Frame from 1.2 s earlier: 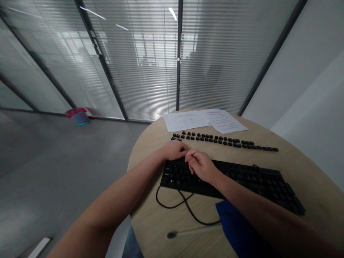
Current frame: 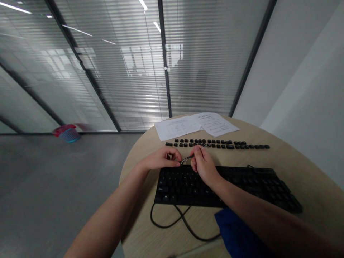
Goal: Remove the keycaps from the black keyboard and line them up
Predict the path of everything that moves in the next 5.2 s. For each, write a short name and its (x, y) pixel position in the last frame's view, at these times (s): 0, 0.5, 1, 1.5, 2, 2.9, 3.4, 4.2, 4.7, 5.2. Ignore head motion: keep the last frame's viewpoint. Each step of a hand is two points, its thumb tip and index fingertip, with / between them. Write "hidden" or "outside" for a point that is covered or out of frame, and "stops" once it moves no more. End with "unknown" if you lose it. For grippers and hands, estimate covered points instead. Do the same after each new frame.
keycap puller: (192, 156) (192, 157) (193, 156) (192, 156) (192, 157) (192, 157) (186, 168) (185, 167) (183, 170) (186, 169)
black keycap: (180, 163) (178, 160) (179, 148) (177, 149) stops
left hand: (180, 166)/(180, 164) (176, 162)/(175, 160) (178, 150)/(179, 149) (176, 151)/(177, 149) (176, 150)/(177, 149) (177, 145)/(177, 144) (186, 163)/(184, 167) stops
right hand: (194, 145)/(192, 155) (195, 146)/(192, 156) (195, 145)/(192, 155) (195, 146)/(192, 156) (195, 146)/(192, 156) (196, 146)/(193, 156) (182, 160)/(184, 169) (182, 162)/(185, 170) (177, 172)/(182, 178) (184, 164)/(187, 172)

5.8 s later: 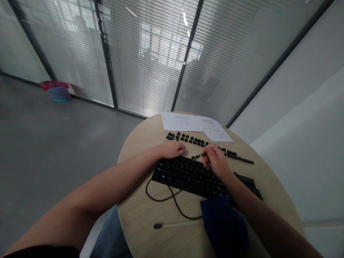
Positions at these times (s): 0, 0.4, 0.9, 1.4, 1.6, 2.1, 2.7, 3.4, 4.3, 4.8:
keycap puller: (203, 154) (203, 155) (203, 154) (203, 155) (202, 156) (203, 156) (201, 156) (193, 161) (199, 157) (201, 156)
black keycap: (193, 158) (191, 155) (186, 148) (181, 143) (180, 142) (180, 141) (182, 142) stops
left hand: (186, 151)/(181, 156) (190, 157)/(193, 156) (186, 148)/(188, 147) (180, 145)/(182, 144) (179, 143)/(180, 143) (178, 141)/(180, 140) (184, 150)/(181, 153) (188, 155)/(182, 159) (186, 153)/(181, 157) (187, 157)/(189, 156)
right hand: (206, 147)/(203, 154) (208, 150)/(202, 155) (206, 149)/(201, 155) (204, 150)/(200, 156) (204, 150)/(200, 156) (204, 150)/(201, 156) (204, 152)/(200, 157) (190, 161)/(190, 166) (201, 154)/(198, 159) (203, 151)/(199, 156)

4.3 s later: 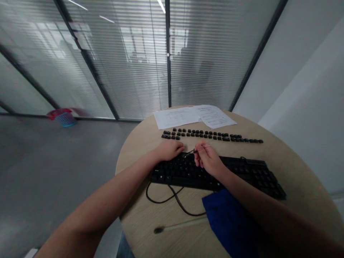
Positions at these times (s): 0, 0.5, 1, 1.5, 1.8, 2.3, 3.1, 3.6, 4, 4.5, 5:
black keycap: (184, 156) (184, 151) (179, 141) (182, 140) (181, 139) (182, 138) (182, 138) hidden hidden hidden hidden
left hand: (183, 149)/(179, 154) (183, 154)/(185, 152) (178, 142)/(181, 140) (181, 140)/(183, 139) (181, 140)/(181, 139) (182, 140)/(184, 139) (182, 140)/(182, 138) (189, 145)/(186, 148) (192, 150)/(187, 155) stops
right hand: (195, 147)/(194, 153) (196, 144)/(195, 150) (195, 144)/(194, 151) (193, 146)/(193, 153) (194, 146)/(193, 154) (193, 147)/(193, 154) (193, 148)/(192, 155) (195, 147)/(196, 155) (191, 149)/(194, 156) (186, 160)/(189, 164) (202, 144)/(200, 151)

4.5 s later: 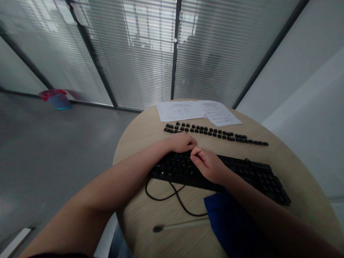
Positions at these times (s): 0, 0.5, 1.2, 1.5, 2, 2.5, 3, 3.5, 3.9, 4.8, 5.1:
keycap puller: (196, 153) (204, 148) (215, 137) (218, 136) (222, 132) (220, 134) (208, 151) (202, 154) (203, 154) (215, 143) (216, 142)
black keycap: hidden (194, 153) (201, 142) (196, 135) (192, 133) stops
black keycap: hidden hidden hidden hidden hidden hidden hidden hidden hidden (202, 145) (196, 135)
left hand: (194, 146)/(190, 150) (196, 144)/(189, 149) (200, 144)/(199, 143) (195, 136)/(193, 134) (189, 135)/(191, 134) (188, 133)/(189, 132) (197, 148)/(194, 150) (197, 150)/(191, 152) (197, 149)/(190, 151) (199, 148)/(200, 147) (195, 138)/(194, 136)
right hand: (191, 157)/(194, 162) (210, 141)/(206, 148) (220, 126)/(215, 135) (221, 126)/(216, 134) (226, 122)/(222, 131) (225, 124)/(222, 132) (205, 146)/(205, 153) (198, 157)/(201, 162) (199, 155)/(201, 161) (221, 135)/(215, 142) (220, 135)/(214, 142)

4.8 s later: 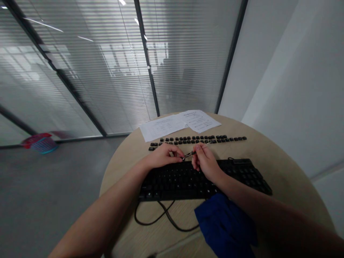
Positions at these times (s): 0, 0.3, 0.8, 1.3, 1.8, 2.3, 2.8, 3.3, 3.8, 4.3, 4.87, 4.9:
keycap puller: (193, 153) (194, 152) (194, 151) (193, 153) (193, 152) (192, 162) (192, 164) (194, 157) (196, 153) (197, 151) hidden hidden
black keycap: (183, 158) (177, 149) (180, 146) stops
black keycap: hidden hidden hidden hidden hidden hidden hidden (186, 162) (186, 158) (185, 144) stops
left hand: (181, 161)/(183, 159) (177, 152)/(177, 150) (179, 148)/(181, 147) (179, 148)/(179, 147) (181, 145)/(180, 146) (188, 159)/(184, 164) (188, 159)/(184, 164) (187, 154)/(186, 158) (185, 160)/(186, 159) (184, 147)/(185, 146) (183, 146)/(182, 145) (183, 148)/(182, 147)
right hand: (195, 145)/(194, 152) (195, 144)/(194, 152) (194, 144)/(193, 150) (192, 146)/(192, 152) (193, 145)/(193, 152) (187, 159)/(191, 165) (187, 167)/(191, 171) (196, 148)/(197, 155) (198, 145)/(197, 152) (199, 143)/(197, 151) unknown

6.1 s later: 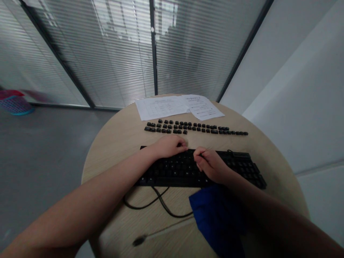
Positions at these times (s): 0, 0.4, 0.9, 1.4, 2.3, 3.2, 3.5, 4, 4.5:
keycap puller: (198, 155) (205, 147) (204, 148) (223, 138) (213, 148) (201, 155) (206, 154) (214, 144) (221, 140)
black keycap: hidden (193, 151) (193, 151) (193, 131) (191, 132) stops
black keycap: hidden hidden hidden hidden hidden hidden hidden (201, 148) (196, 142)
left hand: (187, 149)/(183, 152) (189, 148)/(189, 149) (188, 152)/(189, 152) (189, 132)/(192, 133) (189, 145)/(190, 144) (189, 153)/(189, 153) (190, 153)/(189, 152) (199, 152)/(200, 149) (195, 144)/(194, 143)
right hand: (194, 158)/(196, 164) (211, 139)/(207, 147) (207, 141)/(203, 149) (228, 132)/(221, 138) (218, 137)/(213, 146) (198, 157)/(201, 163) (209, 148)/(205, 156) (222, 135)/(213, 143) (228, 129)/(219, 138)

